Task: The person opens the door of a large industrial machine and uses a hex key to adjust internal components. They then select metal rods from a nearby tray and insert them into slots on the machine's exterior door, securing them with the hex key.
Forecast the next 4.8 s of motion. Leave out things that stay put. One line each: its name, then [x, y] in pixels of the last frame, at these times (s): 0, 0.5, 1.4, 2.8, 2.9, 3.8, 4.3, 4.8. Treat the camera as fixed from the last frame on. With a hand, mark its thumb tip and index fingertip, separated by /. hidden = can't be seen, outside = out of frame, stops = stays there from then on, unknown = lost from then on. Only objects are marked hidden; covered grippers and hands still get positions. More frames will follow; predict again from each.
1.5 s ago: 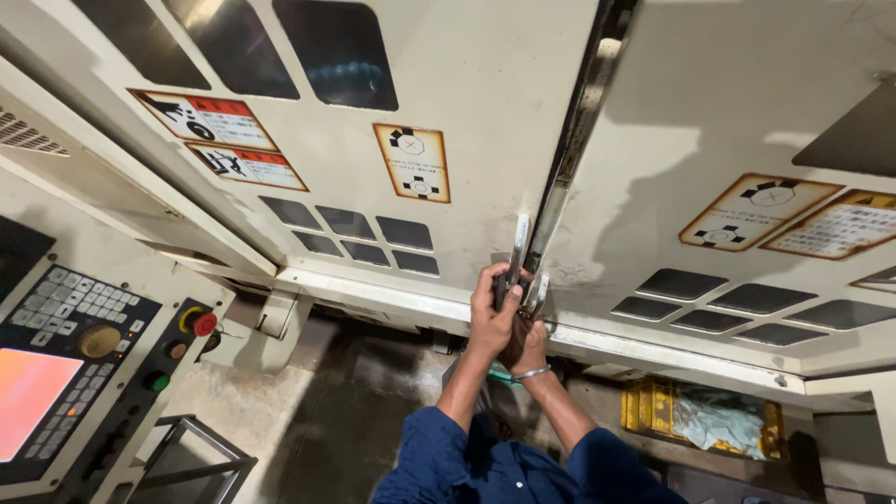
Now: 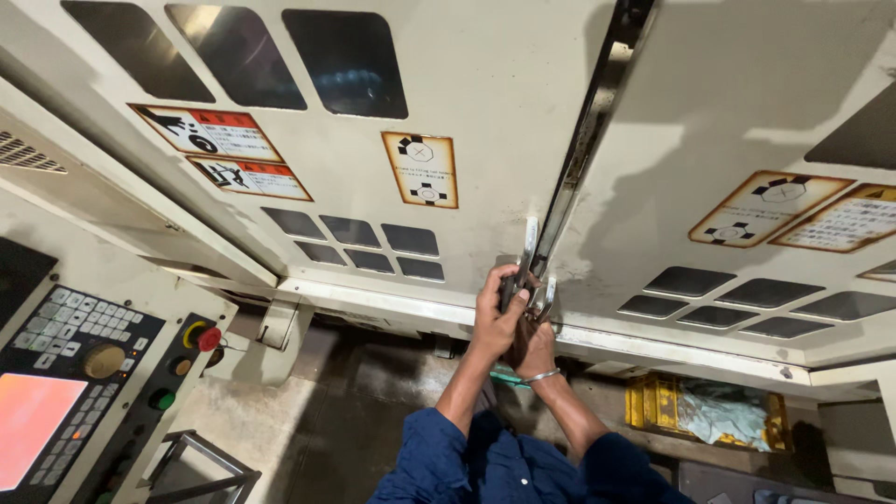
cream sliding machine door with red warning labels: [337, 162] [336, 166] [334, 166] [330, 162] [328, 160] [321, 155] [324, 152] [330, 156]
right hand: [499, 325]/[500, 300] [497, 324]/[500, 299] [500, 322]/[502, 296] [511, 330]/[510, 310] [511, 333]/[511, 312] [518, 336]/[520, 306] [515, 332]/[518, 303] [514, 324]/[526, 300]

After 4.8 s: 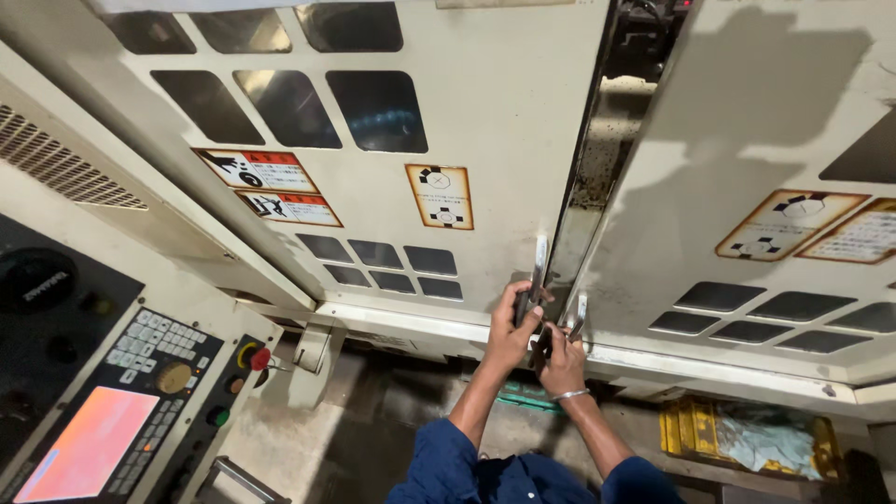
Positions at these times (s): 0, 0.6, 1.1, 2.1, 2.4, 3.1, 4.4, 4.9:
cream sliding machine door with yellow warning labels: [829, 228] [844, 231] [847, 231] [848, 229] [849, 230] [845, 231] [853, 225] [853, 226]

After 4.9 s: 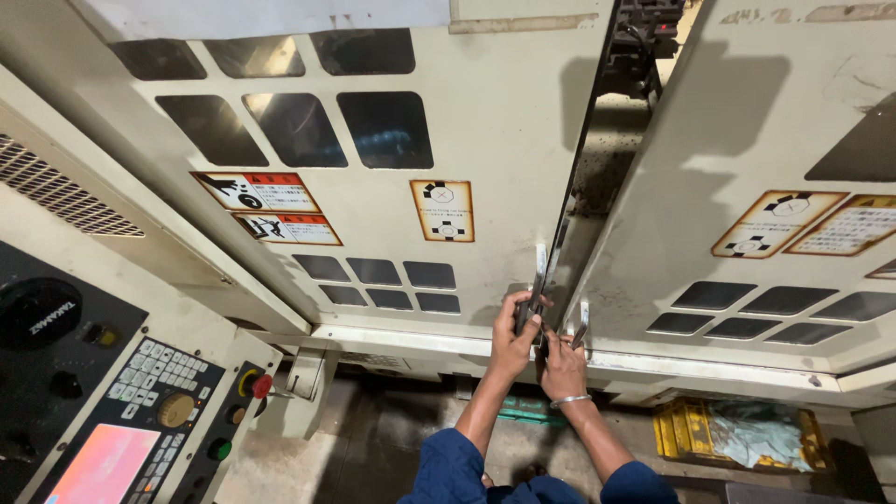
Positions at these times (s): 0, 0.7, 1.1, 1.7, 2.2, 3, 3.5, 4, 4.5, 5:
cream sliding machine door with red warning labels: [368, 210] [370, 209] [369, 208] [368, 208] [366, 206] [356, 203] [351, 203] stops
cream sliding machine door with yellow warning labels: [818, 225] [817, 225] [812, 223] [806, 221] [800, 216] [792, 214] [785, 213] [782, 213] [784, 216] [789, 223]
left hand: [538, 315]/[535, 296] [538, 314]/[536, 295] [538, 313]/[534, 294] [536, 312]/[533, 293] [533, 312]/[531, 292] [532, 308]/[526, 289] [529, 307]/[522, 291] [525, 307]/[517, 290] stops

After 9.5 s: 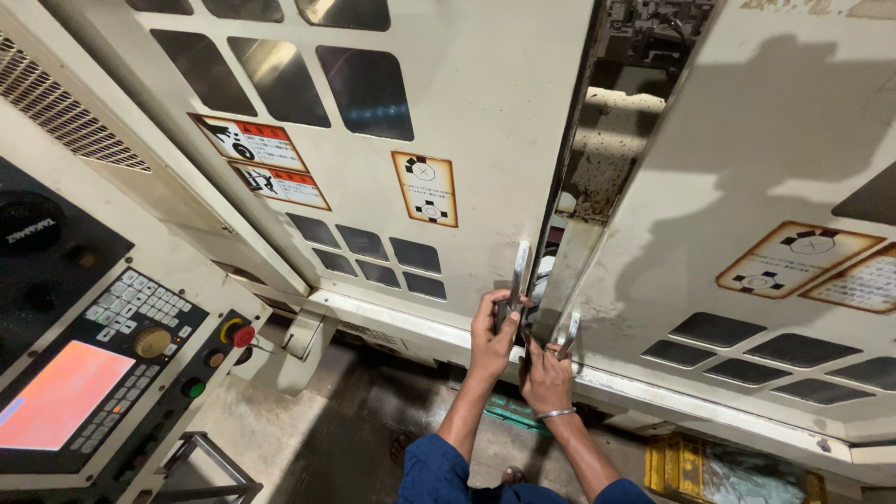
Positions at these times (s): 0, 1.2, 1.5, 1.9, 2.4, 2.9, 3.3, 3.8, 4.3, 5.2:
cream sliding machine door with red warning labels: [353, 179] [354, 178] [349, 177] [301, 171] [242, 171] [269, 195] [268, 205] [265, 208] [257, 212] [258, 208]
cream sliding machine door with yellow warning labels: [840, 265] [841, 264] [846, 269] [826, 297] [863, 337] outside outside outside outside [892, 385]
dark metal rod: [500, 315] [501, 313] [496, 308] [448, 300] [366, 295] [329, 294] [316, 297] [313, 300] stops
dark metal rod: [526, 360] [527, 358] [532, 357] [565, 365] [636, 383] [676, 397] [671, 402] stops
left hand: [517, 312]/[514, 295] [522, 308]/[515, 293] [520, 303]/[509, 290] [468, 293]/[458, 284] [377, 274]/[371, 269] [318, 262]/[319, 258] [299, 265]/[307, 263] [295, 268]/[302, 267] stops
right hand: [533, 361]/[529, 332] [527, 359]/[529, 333] [528, 361]/[535, 337] [558, 365]/[568, 343] [629, 380]/[658, 356] [669, 392]/[706, 372] [665, 398]/[703, 378] [665, 399]/[703, 381] stops

